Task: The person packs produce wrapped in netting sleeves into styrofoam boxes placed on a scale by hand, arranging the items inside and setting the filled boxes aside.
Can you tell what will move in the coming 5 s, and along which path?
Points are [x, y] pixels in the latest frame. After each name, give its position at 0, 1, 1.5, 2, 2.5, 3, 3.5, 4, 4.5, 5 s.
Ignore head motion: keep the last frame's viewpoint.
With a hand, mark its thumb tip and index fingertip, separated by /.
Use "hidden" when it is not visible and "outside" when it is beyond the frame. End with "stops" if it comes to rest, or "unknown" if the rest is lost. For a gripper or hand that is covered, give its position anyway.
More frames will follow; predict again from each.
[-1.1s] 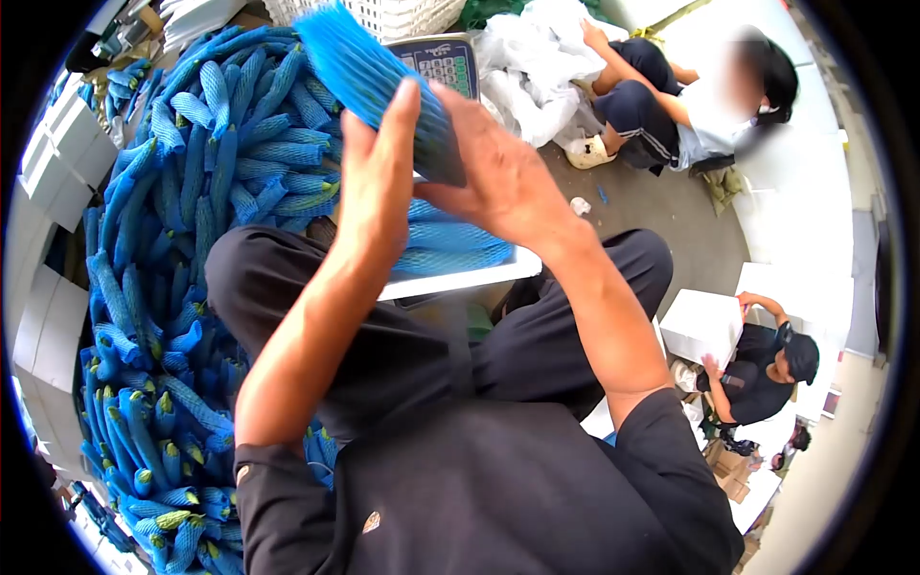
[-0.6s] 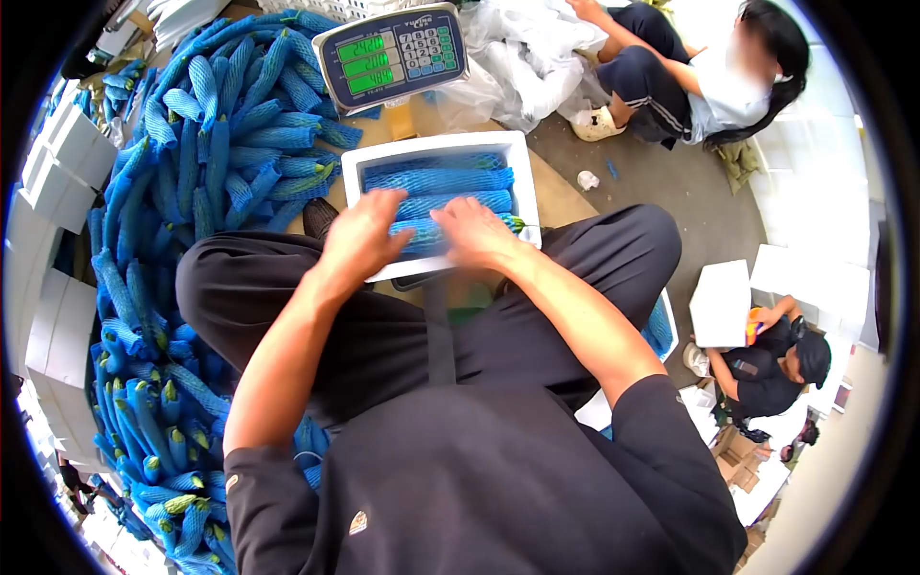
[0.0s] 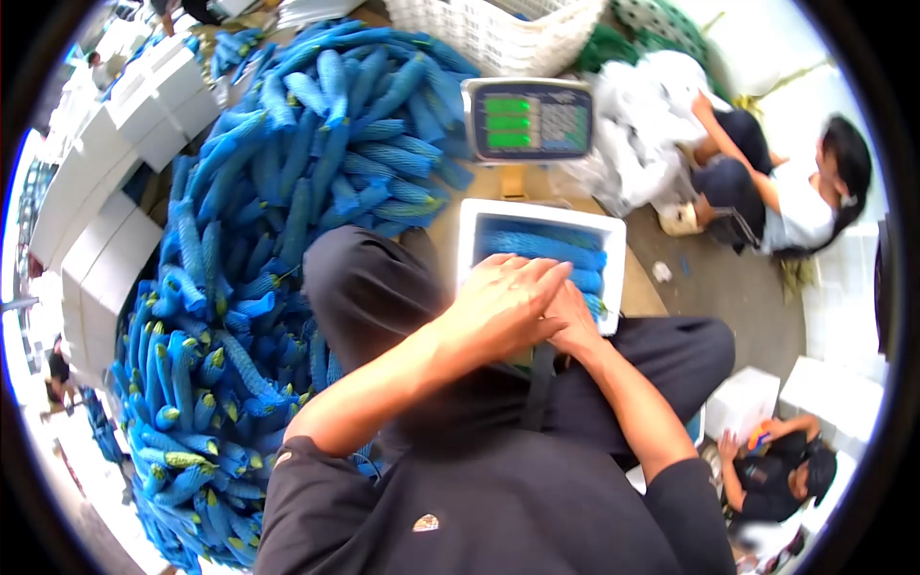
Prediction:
gourd in blue netting sleeve: [575, 295] [495, 248] [459, 159] [521, 260] [528, 266] [537, 266] [548, 265] [533, 264] [571, 196] [539, 231]
gourd in blue netting sleeve: hidden [316, 200] [325, 183] [335, 166] [324, 83] [583, 205] [311, 147] hidden hidden hidden
left hand: [558, 321]/[563, 266] [319, 217]/[305, 208] [333, 174]/[310, 171] [334, 185]/[316, 173] [335, 124]/[317, 88] [615, 218]/[592, 188] [325, 140]/[316, 136] [354, 342]/[349, 332] [557, 276]/[554, 237] [549, 303]/[552, 269]
right hand: [530, 311]/[536, 283] [508, 276]/[505, 245] [462, 207]/[477, 172] [536, 285]/[531, 247] [537, 289]/[539, 249] [593, 306]/[583, 231] [657, 313]/[665, 280] [559, 290]/[556, 261] [595, 237]/[605, 205] [560, 250]/[558, 223]

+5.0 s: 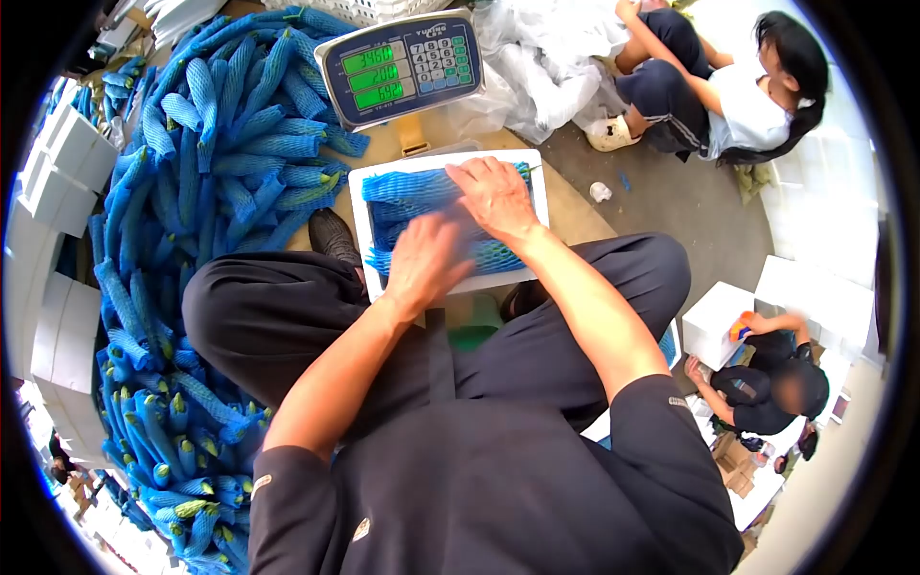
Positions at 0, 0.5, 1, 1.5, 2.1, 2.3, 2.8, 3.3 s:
white styrofoam box: [450, 223] [450, 223] [450, 223] [450, 223] [450, 223] [450, 223] [448, 220] [437, 201]
gourd in blue netting sleeve: [471, 257] [471, 257] [459, 258] [450, 247] [448, 261] [445, 260] [460, 260] [460, 260]
left hand: [463, 264]/[457, 227] [420, 225]/[416, 183] [433, 278]/[425, 249] [434, 235]/[423, 220] [426, 279]/[408, 252] [426, 279]/[406, 253] [373, 224]/[352, 216] [379, 227]/[374, 219]
right hand: [464, 202]/[452, 173] [463, 198]/[458, 172] [468, 221]/[468, 203] [479, 245]/[486, 226] [480, 270]/[474, 248] [477, 271]/[471, 245] [639, 184]/[636, 162] [555, 244]/[554, 234]

